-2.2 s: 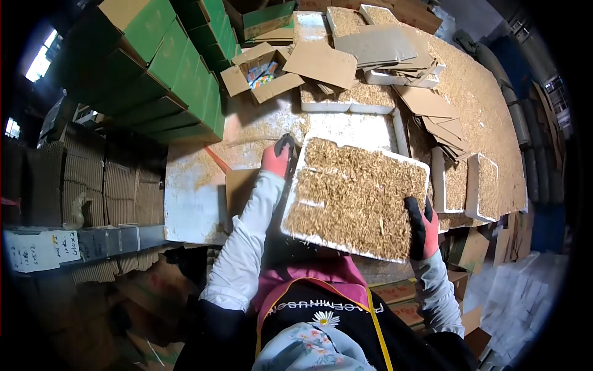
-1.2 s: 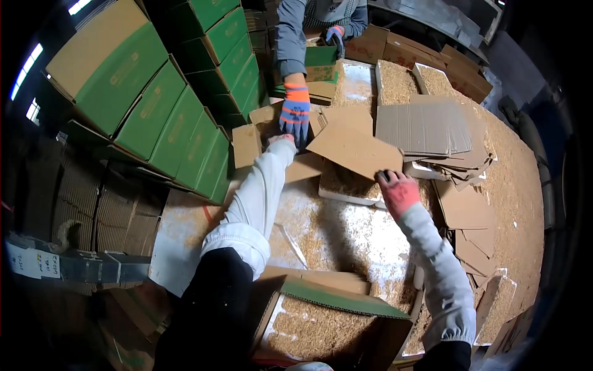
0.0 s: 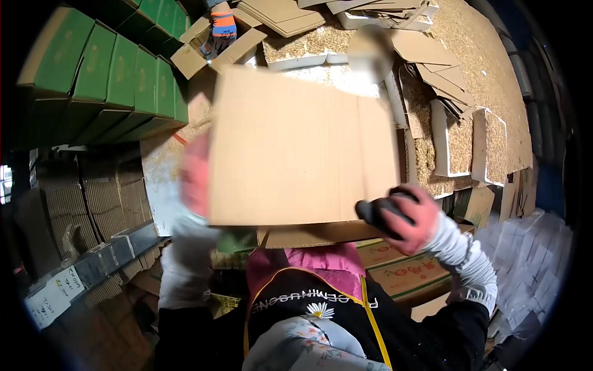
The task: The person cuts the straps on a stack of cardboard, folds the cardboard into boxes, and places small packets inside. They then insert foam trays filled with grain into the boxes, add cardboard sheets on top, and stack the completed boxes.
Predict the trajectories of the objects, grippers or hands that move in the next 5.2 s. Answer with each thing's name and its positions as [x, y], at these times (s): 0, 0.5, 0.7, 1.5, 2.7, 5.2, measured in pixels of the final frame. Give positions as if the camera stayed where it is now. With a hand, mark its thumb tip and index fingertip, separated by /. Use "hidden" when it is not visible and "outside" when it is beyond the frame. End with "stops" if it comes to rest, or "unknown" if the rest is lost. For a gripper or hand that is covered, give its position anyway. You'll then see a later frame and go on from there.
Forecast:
green and brown cardboard box: [315, 234] [330, 187] [318, 183] hidden hidden hidden
green and brown cardboard box: [236, 239] [236, 239] [236, 239] [236, 239] [271, 240] hidden
brown cardboard sheet: [301, 148] [304, 187] [304, 187] hidden hidden hidden
left hand: [226, 153]/[233, 133] [266, 199]/[250, 177] [282, 196]/[257, 173] [15, 152]/[12, 162] [200, 217]/[197, 190] unknown
right hand: [386, 217]/[384, 205] [388, 188]/[390, 165] [366, 182]/[374, 154] unknown

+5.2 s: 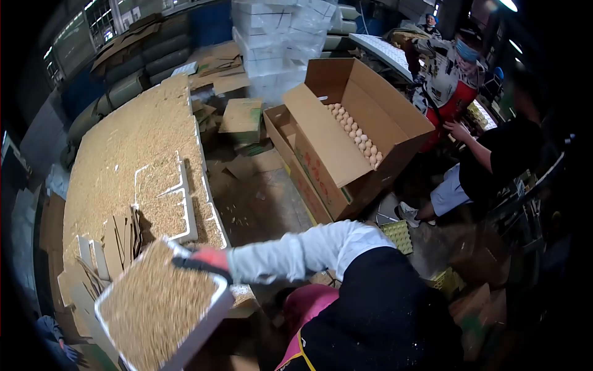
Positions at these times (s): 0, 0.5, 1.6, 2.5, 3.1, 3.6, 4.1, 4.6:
white foam tray of grain: hidden [211, 338] [236, 338] [236, 338] [236, 338] hidden hidden hidden
brown cardboard sheet: [113, 249] [113, 249] [114, 262] [114, 289] [111, 314] [214, 365] [238, 335] hidden

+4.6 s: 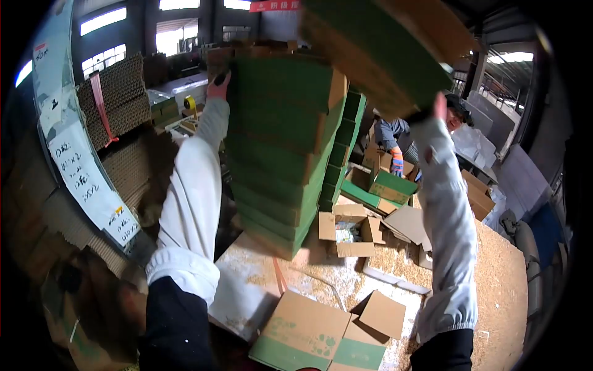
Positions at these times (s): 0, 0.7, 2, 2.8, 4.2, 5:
white foam tray of grain: [451, 355] [451, 355] [451, 355] [451, 355] [377, 309] [362, 349]
green and brown cardboard box: [385, 51] [289, 59] stops
green and brown cardboard box: [320, 339] [329, 338] [373, 349] [394, 342] [343, 363] [372, 350]
left hand: [227, 73]/[221, 69] [271, 313]/[262, 304] [366, 351]/[390, 350] [319, 350]/[319, 324] [340, 328]/[347, 317] [348, 324]/[349, 309]
right hand: [429, 83]/[416, 80] [338, 328]/[355, 313] outside/[375, 369] [423, 350]/[424, 341] [427, 337]/[415, 332] [395, 349]/[402, 347]

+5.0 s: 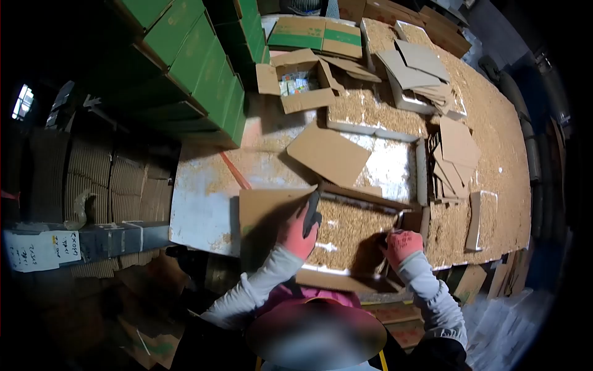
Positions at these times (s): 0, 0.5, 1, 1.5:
white foam tray of grain: [350, 239] [340, 220] stops
green and brown cardboard box: [361, 241] [359, 216] stops
brown cardboard sheet: [329, 154] [340, 153] [408, 168] [361, 219]
left hand: [313, 220]/[308, 197] [303, 89]/[294, 82] [325, 77]/[316, 70] [264, 159]/[262, 146]
right hand: [390, 235]/[399, 231] [377, 146]/[379, 151] [435, 194]/[432, 190] [391, 249]/[387, 245]

